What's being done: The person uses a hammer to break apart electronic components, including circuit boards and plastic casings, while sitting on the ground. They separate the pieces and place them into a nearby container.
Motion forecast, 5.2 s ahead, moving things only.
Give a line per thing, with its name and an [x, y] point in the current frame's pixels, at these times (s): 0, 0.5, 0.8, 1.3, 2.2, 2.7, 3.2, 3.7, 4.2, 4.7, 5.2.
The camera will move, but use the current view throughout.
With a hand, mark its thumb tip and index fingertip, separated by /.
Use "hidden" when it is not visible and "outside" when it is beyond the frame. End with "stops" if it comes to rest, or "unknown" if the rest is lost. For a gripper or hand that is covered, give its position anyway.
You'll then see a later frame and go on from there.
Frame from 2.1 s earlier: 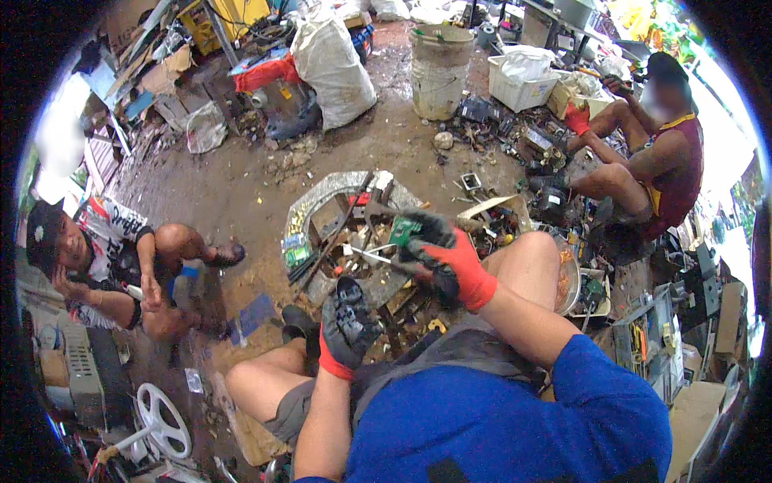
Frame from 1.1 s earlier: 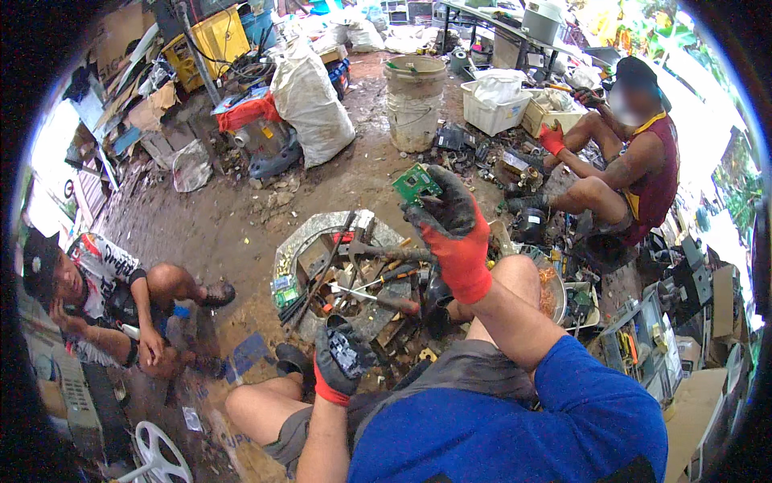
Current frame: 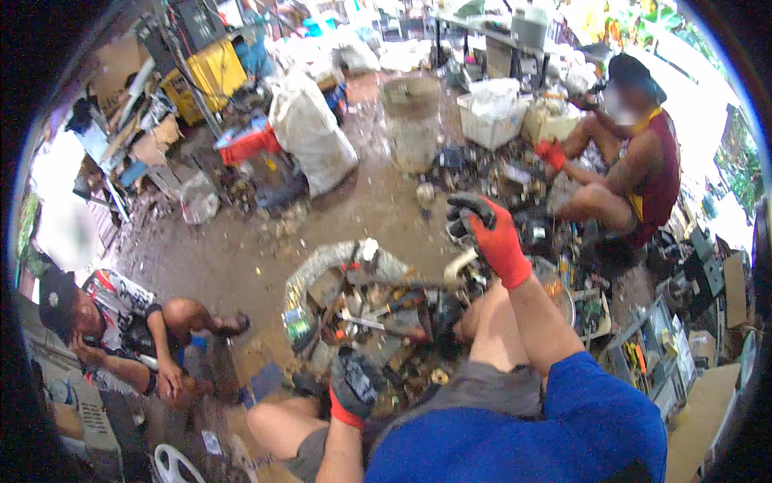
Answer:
black oval plastic casing: [358, 379] [369, 371] [355, 364] [345, 361] hidden hidden hidden hidden hidden hidden hidden
cream remote control with brown circuit board: hidden hidden hidden hidden hidden hidden hidden hidden [408, 362] [376, 362] [361, 355]
left hand: [339, 355]/[352, 358] [339, 359]/[362, 349] [401, 388]/[401, 376] [353, 376]/[355, 375] [360, 384]/[367, 384] [391, 388]/[380, 384] [400, 396]/[388, 395] [396, 394]/[387, 394] [399, 394]/[382, 381] [379, 387]/[361, 372] [365, 377]/[352, 371]
right hand: [464, 213]/[458, 195] [396, 397]/[389, 351] [416, 391]/[404, 365] [398, 387]/[392, 368] [382, 399]/[382, 389] [416, 360]/[416, 358] [405, 365]/[410, 365] [397, 356]/[401, 355] [423, 367]/[421, 361] [409, 345]/[396, 322] [424, 286]/[419, 266]

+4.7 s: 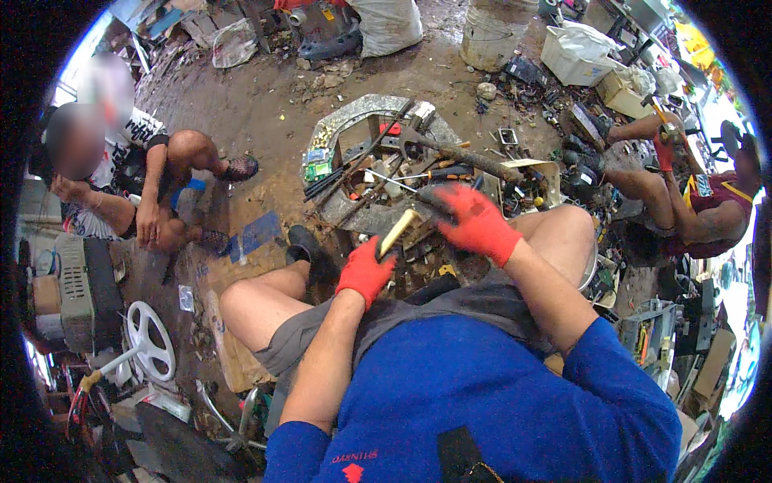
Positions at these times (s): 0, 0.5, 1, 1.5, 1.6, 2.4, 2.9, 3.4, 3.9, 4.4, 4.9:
cream remote control with brown circuit board: [397, 231] [381, 219] [382, 223] [381, 221] [382, 220] [376, 223] [378, 223] [383, 229] [376, 223] stops
claw hammer: [456, 153] [449, 147] [440, 182] [459, 185] [421, 224] [423, 190] [446, 179] [434, 188] [425, 216] [416, 221] [419, 216]
left hand: [392, 259]/[376, 238] [379, 245]/[364, 235] [383, 249]/[368, 243] [382, 248]/[368, 242] [384, 249]/[369, 243] [380, 246]/[367, 242] [380, 250]/[366, 244] [386, 250]/[360, 237] [381, 246]/[347, 220] [372, 242]/[349, 224] [374, 246]/[357, 235]
right hand: [445, 221]/[440, 190] [475, 168]/[476, 146] [463, 253]/[470, 219] [459, 270]/[457, 233] [452, 272]/[453, 247] [447, 258]/[446, 234] [459, 248]/[458, 231] [451, 235]/[458, 219] [441, 257]/[444, 246] [443, 271]/[447, 253] [443, 270]/[445, 251]

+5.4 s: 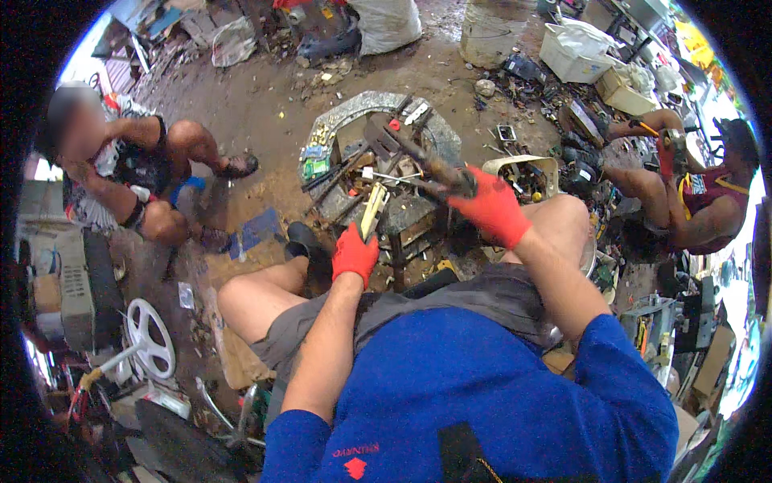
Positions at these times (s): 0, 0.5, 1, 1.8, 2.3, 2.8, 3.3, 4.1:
cream remote control with brown circuit board: [374, 210] [373, 213] [389, 210] [358, 203] [361, 202] [360, 204] [319, 195] [347, 203]
cream remote back cover: hidden hidden hidden [400, 207] [406, 206] [411, 206] [404, 231] hidden
claw hammer: [422, 158] [426, 135] [446, 142] stops
left hand: [371, 239]/[352, 228] [377, 238]/[344, 222] [396, 241]/[377, 211] [357, 215]/[377, 205] [353, 214]/[375, 204] [342, 209]/[371, 200] [337, 213]/[344, 198] [325, 216]/[352, 205]
right hand: [447, 200]/[458, 177] [455, 153]/[463, 135] [391, 219]/[399, 175] [416, 193]/[398, 168] [422, 193]/[400, 166] [429, 191]/[405, 183] [400, 215]/[391, 189] [398, 190]/[401, 156]

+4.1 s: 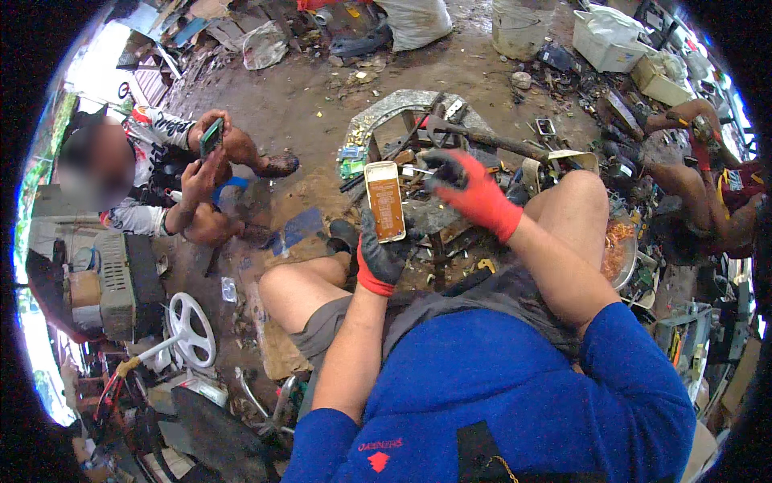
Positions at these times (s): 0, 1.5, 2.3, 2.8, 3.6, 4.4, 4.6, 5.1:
cream remote control with brown circuit board: [385, 202] [409, 203] [413, 242] [360, 219] [374, 209] [374, 210] [366, 207] [354, 208]
orange and black screwdriver: [479, 170] [479, 170] [479, 170] [477, 170] [474, 170] [515, 169] [479, 194] [444, 244]
left hand: [363, 215]/[390, 204] [406, 220]/[416, 211] [388, 221]/[414, 217] [339, 214]/[357, 202] [346, 203]/[369, 192] [346, 204]/[375, 189] [337, 208]/[366, 192] [322, 207]/[354, 188]
right hand: [436, 188]/[437, 154] [433, 183]/[425, 178] [414, 209]/[412, 196] [476, 156]/[479, 138] [486, 182]/[488, 156] [521, 172]/[520, 155] [493, 213]/[484, 182] [457, 260]/[448, 231]

